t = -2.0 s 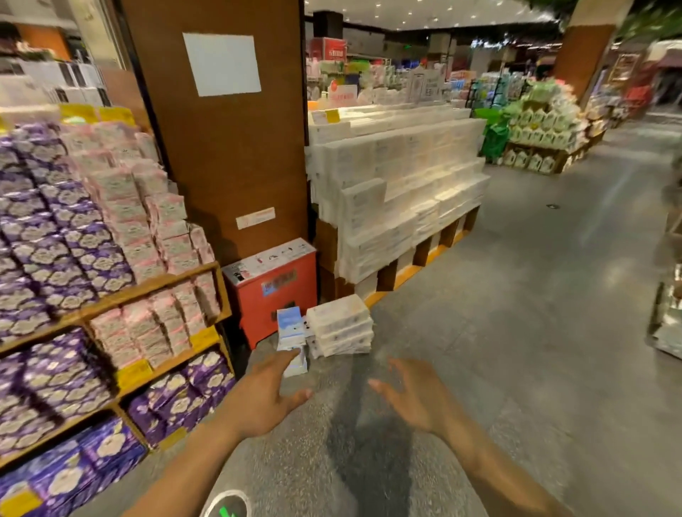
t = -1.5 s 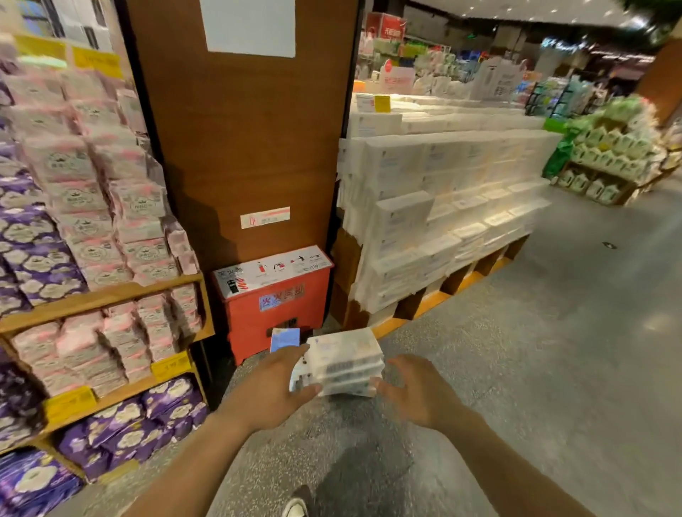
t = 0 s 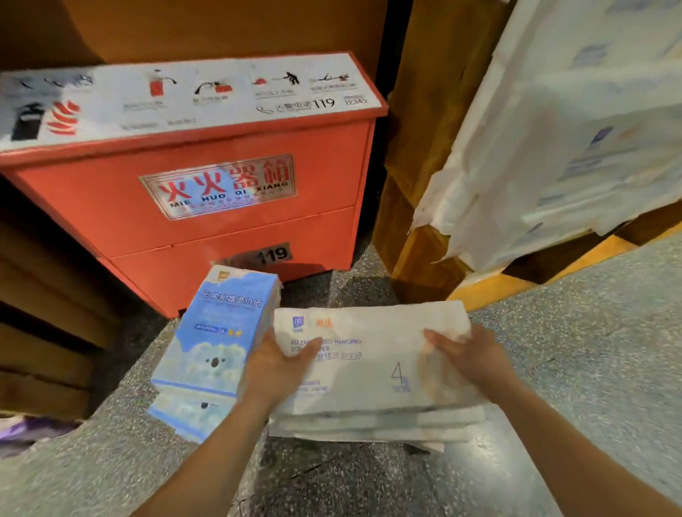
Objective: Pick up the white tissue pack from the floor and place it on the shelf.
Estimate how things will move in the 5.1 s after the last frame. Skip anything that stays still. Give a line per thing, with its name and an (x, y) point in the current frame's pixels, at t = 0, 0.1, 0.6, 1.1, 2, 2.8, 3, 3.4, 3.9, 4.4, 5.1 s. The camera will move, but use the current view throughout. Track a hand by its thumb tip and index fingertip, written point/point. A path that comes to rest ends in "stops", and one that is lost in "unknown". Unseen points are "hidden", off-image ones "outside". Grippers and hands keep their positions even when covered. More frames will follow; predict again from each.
right hand: (425, 333)/(444, 337) (432, 321)/(450, 321) unknown

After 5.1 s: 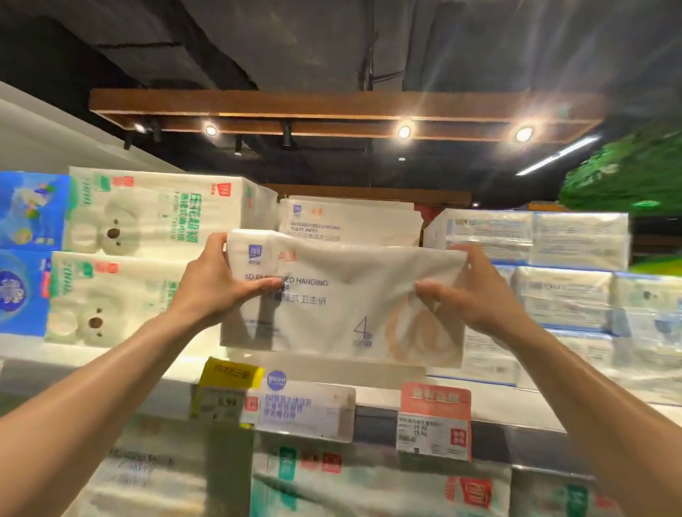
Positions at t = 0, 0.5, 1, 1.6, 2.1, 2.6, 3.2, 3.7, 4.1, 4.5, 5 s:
white tissue pack: (344, 298) (345, 317) (345, 323) (315, 301) stops
left hand: (284, 284)/(245, 247) (276, 308)/(250, 246) (295, 340)/(296, 260) (436, 412)/(435, 333) unknown
right hand: (411, 283)/(441, 252) (389, 302)/(420, 272) (384, 314)/(415, 275) (484, 394)/(505, 359) unknown

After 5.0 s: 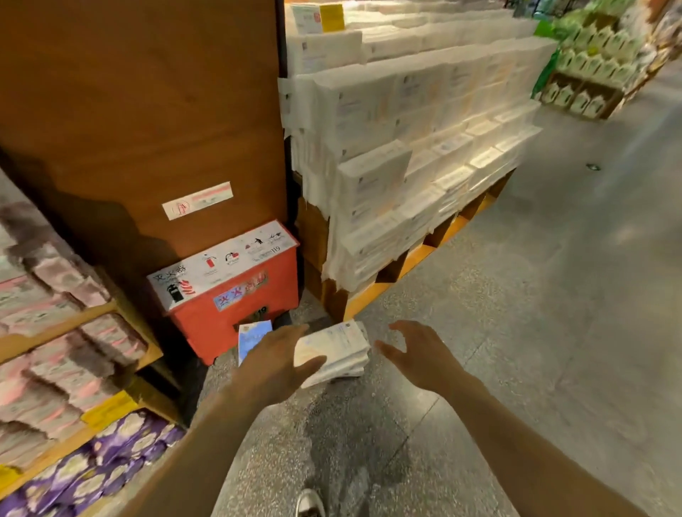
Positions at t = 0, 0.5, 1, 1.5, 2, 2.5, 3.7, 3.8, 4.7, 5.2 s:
white tissue pack: (332, 344) (332, 344) (324, 350) (326, 333) (310, 267) (188, 413) hidden hidden hidden hidden
left hand: (324, 354)/(308, 318) (322, 317)/(304, 303) (306, 349)/(283, 343) (305, 332)/(287, 328) (266, 276)/(235, 266) outside unknown
right hand: (377, 340)/(389, 322) (350, 315)/(360, 305) (339, 334)/(354, 331) (346, 321)/(351, 316) (348, 248)/(352, 239) (248, 311)/(246, 279) unknown

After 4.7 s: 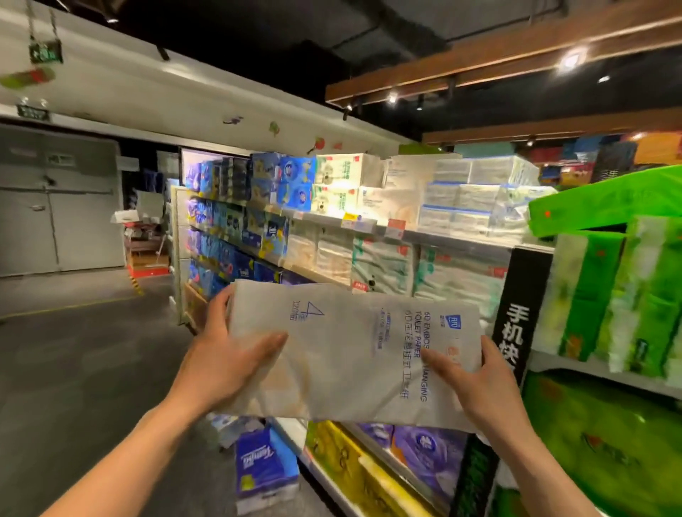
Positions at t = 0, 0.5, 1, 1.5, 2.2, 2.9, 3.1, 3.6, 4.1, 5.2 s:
white tissue pack: (354, 354) (349, 227) (344, 183) (371, 166) (386, 173) (353, 174) (353, 174) hidden hidden hidden
left hand: (286, 333)/(238, 280) (319, 220)/(297, 206) (328, 182)/(320, 172) (361, 164)/(354, 153) (378, 176)/(374, 161) (357, 202)/(367, 186) (354, 213)/(371, 203) (352, 321)/(392, 322) outside unknown
right hand: (420, 358)/(438, 340) (380, 223)/(395, 219) (366, 180)/(387, 175) (396, 165)/(413, 147) (408, 171)/(426, 160) (374, 194)/(391, 182) (370, 211)/(391, 202) (363, 331)/(388, 347) outside unknown

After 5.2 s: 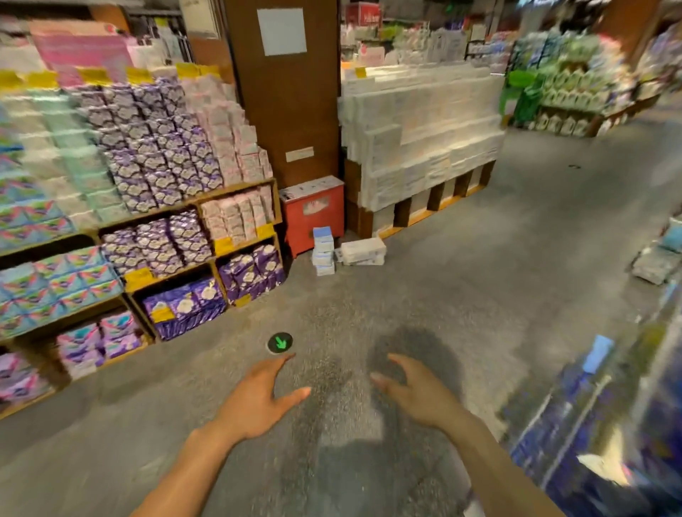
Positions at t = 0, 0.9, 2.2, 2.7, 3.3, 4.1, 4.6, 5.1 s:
white tissue pack: (362, 248) (362, 248) (362, 248) (362, 248) (356, 187) (336, 120) (314, 152) (280, 239)
left hand: (310, 387)/(294, 353) (343, 174)/(339, 171) (355, 222)/(346, 219) (351, 245)/(346, 252) (344, 184)/(338, 189) (322, 124)/(310, 131) (315, 169)/(304, 185) (313, 268)/(312, 311)
right hand: (372, 375)/(385, 353) (364, 166)/(377, 181) (371, 217)/(377, 218) (370, 241)/(376, 246) (367, 179)/(372, 183) (339, 109)/(335, 114) (294, 139)/(281, 148) (222, 231)/(202, 241)

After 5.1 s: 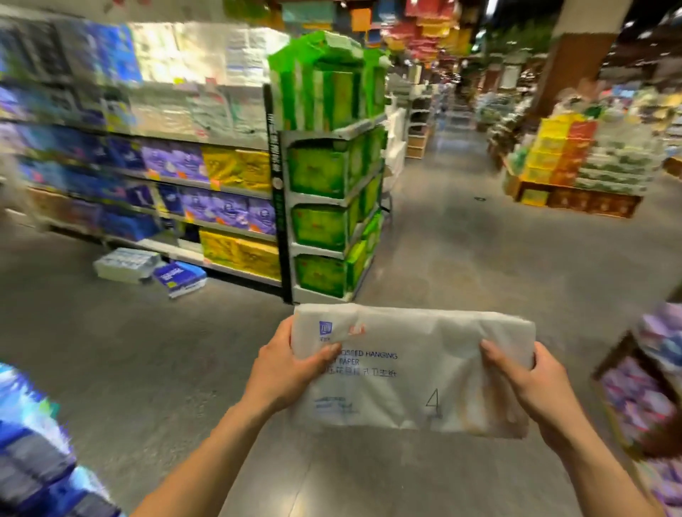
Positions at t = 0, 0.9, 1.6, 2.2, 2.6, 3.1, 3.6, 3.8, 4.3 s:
white tissue pack: (412, 370) (212, 171) (186, 97) (168, 59) (180, 54) (186, 65) (159, 63) (159, 63) hidden
left hand: (340, 350)/(314, 327) (182, 165)/(161, 169) (162, 92)/(146, 89) (152, 56)/(142, 53) (175, 50)/(172, 48) (184, 70)/(184, 68) (175, 66)/(175, 59) (181, 74)/(190, 71) (209, 139)/(230, 138)
right hand: (483, 348)/(494, 346) (241, 165)/(252, 161) (208, 88)/(217, 92) (192, 56)/(198, 55) (197, 51)/(212, 45) (206, 71)/(208, 63) (197, 77)/(208, 74) (199, 91)/(211, 89) (213, 146)/(224, 149)

